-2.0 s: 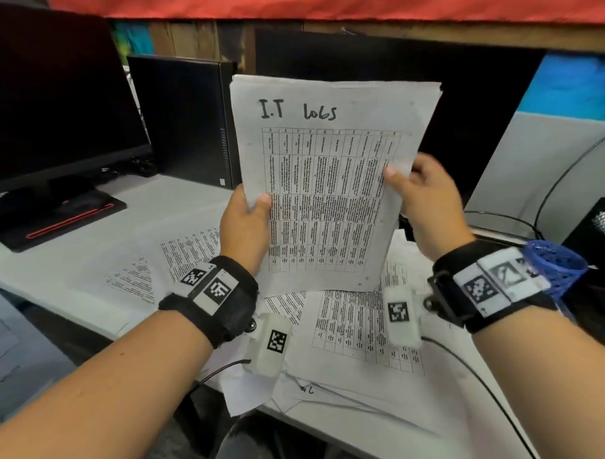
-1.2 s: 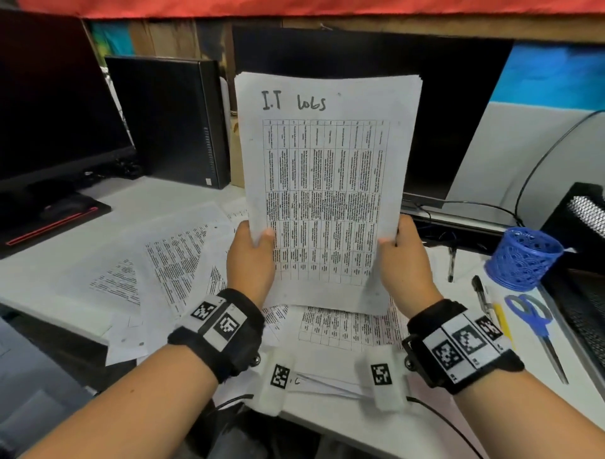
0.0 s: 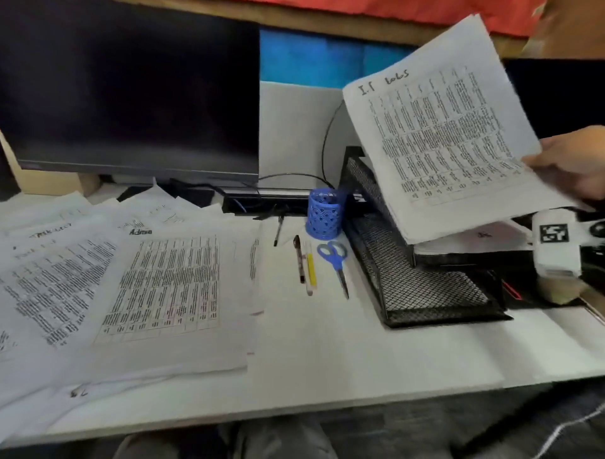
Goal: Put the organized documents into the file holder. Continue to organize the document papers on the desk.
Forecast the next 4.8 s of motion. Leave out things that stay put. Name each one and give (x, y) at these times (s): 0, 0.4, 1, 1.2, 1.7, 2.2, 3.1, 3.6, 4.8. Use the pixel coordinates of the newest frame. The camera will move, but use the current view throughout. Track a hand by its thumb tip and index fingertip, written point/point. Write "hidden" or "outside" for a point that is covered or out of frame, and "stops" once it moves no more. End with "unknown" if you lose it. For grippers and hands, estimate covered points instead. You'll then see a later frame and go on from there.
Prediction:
paper stack headed "Admin": (170, 289) (170, 289) (170, 289) (170, 289) (170, 289) (170, 289) (170, 283) (165, 262) (192, 287)

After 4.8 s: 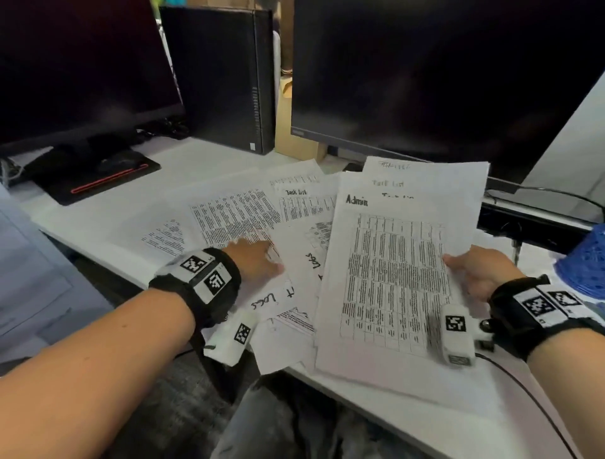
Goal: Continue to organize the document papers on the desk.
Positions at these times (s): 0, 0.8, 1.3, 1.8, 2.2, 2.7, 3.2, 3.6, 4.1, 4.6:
paper stack headed "Admin": (395, 282) (397, 286) (402, 243) (410, 236) (409, 209) (416, 160) (402, 172) (394, 170) (410, 176) (405, 187)
left hand: (283, 264)/(270, 243) (298, 252)/(294, 251) (270, 196)/(277, 197) (273, 140)/(272, 157) (336, 181)/(333, 183) (346, 122)/(335, 107) (346, 151)/(328, 128) (326, 153)/(325, 133) (339, 194)/(335, 178) (335, 204)/(340, 196)
right hand: (439, 262)/(441, 259) (439, 267)/(437, 269) (439, 195)/(444, 200) (451, 185)/(447, 179) (469, 164)/(468, 152) (478, 149)/(515, 119) (516, 52)/(520, 6) (466, 164)/(473, 142) (458, 235)/(452, 201) (482, 256)/(472, 241)

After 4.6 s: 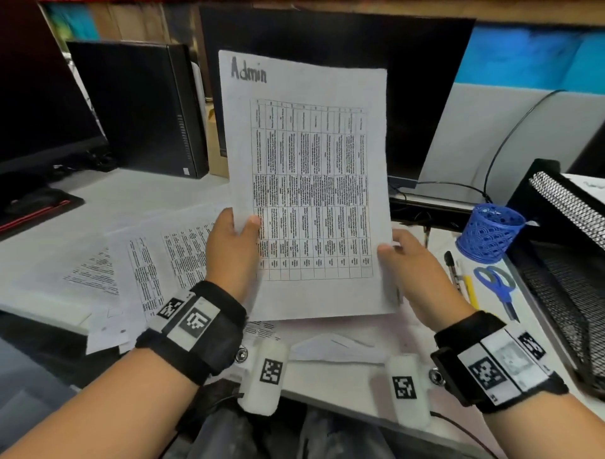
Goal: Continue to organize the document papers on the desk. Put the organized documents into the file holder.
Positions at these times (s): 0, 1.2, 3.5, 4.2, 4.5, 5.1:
paper stack headed "Admin": (310, 191) hidden (601, 293) hidden hidden hidden
paper stack headed "Task list": hidden (243, 253) (243, 253) (263, 252) (264, 252) (253, 256)

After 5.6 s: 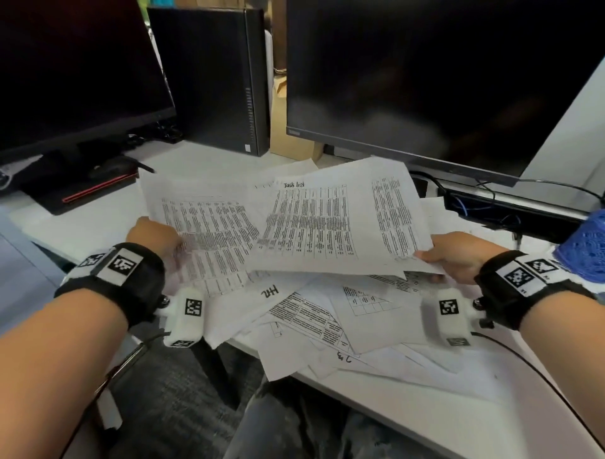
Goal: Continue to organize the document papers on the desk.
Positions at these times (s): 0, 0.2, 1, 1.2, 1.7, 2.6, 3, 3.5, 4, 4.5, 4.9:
paper stack headed "Task list": (317, 227) (295, 231) (297, 254) (298, 253) (301, 252) (335, 268) (364, 265) (389, 264) (389, 265) (406, 242) (396, 232)
left hand: (178, 233)/(161, 227) (216, 231)/(218, 239) (248, 271)/(247, 254) (249, 270)/(250, 253) (248, 269)/(247, 254) (280, 267)/(271, 254) (309, 257)/(308, 249) (286, 298)/(297, 283) (261, 276)/(248, 257) (197, 179)/(178, 175) (270, 243)/(262, 244)
right hand: (416, 259)/(406, 256) (390, 262)/(381, 256) (396, 242)/(406, 214) (393, 253)/(403, 227) (411, 232)/(422, 219) (412, 230)/(405, 253) (405, 280)/(418, 272) (434, 278)/(452, 274) (440, 284)/(447, 280) (464, 270)/(453, 267) (450, 265)/(443, 261)

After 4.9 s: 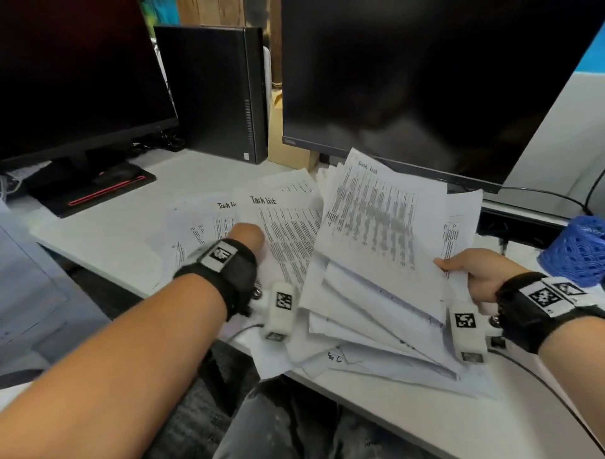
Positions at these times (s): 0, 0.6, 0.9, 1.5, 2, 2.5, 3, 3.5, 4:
paper stack headed "Task list": (386, 237) (353, 265) (348, 245) (320, 222) (297, 203) (242, 86) (329, 141) (352, 121) (356, 173)
left hand: (263, 245)/(255, 247) (329, 248)/(308, 261) (316, 255)/(309, 249) (278, 236)/(285, 222) (260, 224)/(264, 212) (195, 118)/(197, 106) (283, 185)/(289, 158) (321, 116)/(311, 100) (326, 131)/(305, 102)
right hand: (436, 268)/(429, 264) (409, 250)/(407, 256) (401, 241)/(404, 245) (425, 229)/(452, 225) (397, 284)/(390, 256) (384, 229)/(386, 238) (406, 141)/(413, 118) (436, 120)/(440, 92) (439, 123)/(451, 100)

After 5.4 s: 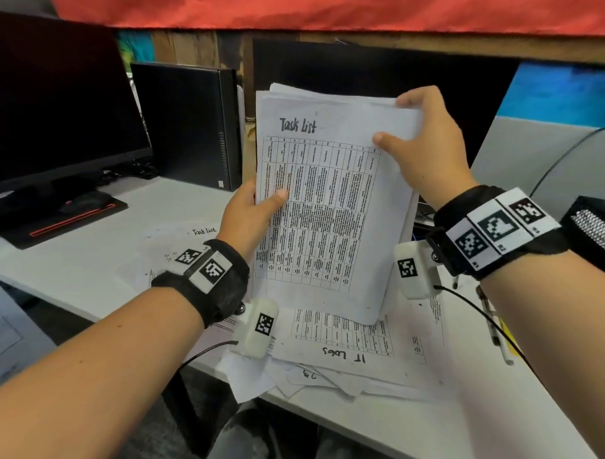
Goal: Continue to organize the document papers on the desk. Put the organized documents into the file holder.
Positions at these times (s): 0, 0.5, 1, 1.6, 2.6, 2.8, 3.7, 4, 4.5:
paper stack headed "Task list": (326, 208) (323, 191) (336, 200) (343, 193) hidden hidden hidden hidden hidden
left hand: (283, 190)/(278, 174) (273, 182)/(267, 167) (289, 196)/(261, 178) (282, 207)/(282, 195) unknown
right hand: (379, 129)/(401, 99) (387, 194)/(385, 185) (382, 216)/(394, 198) (392, 228)/(398, 214) unknown

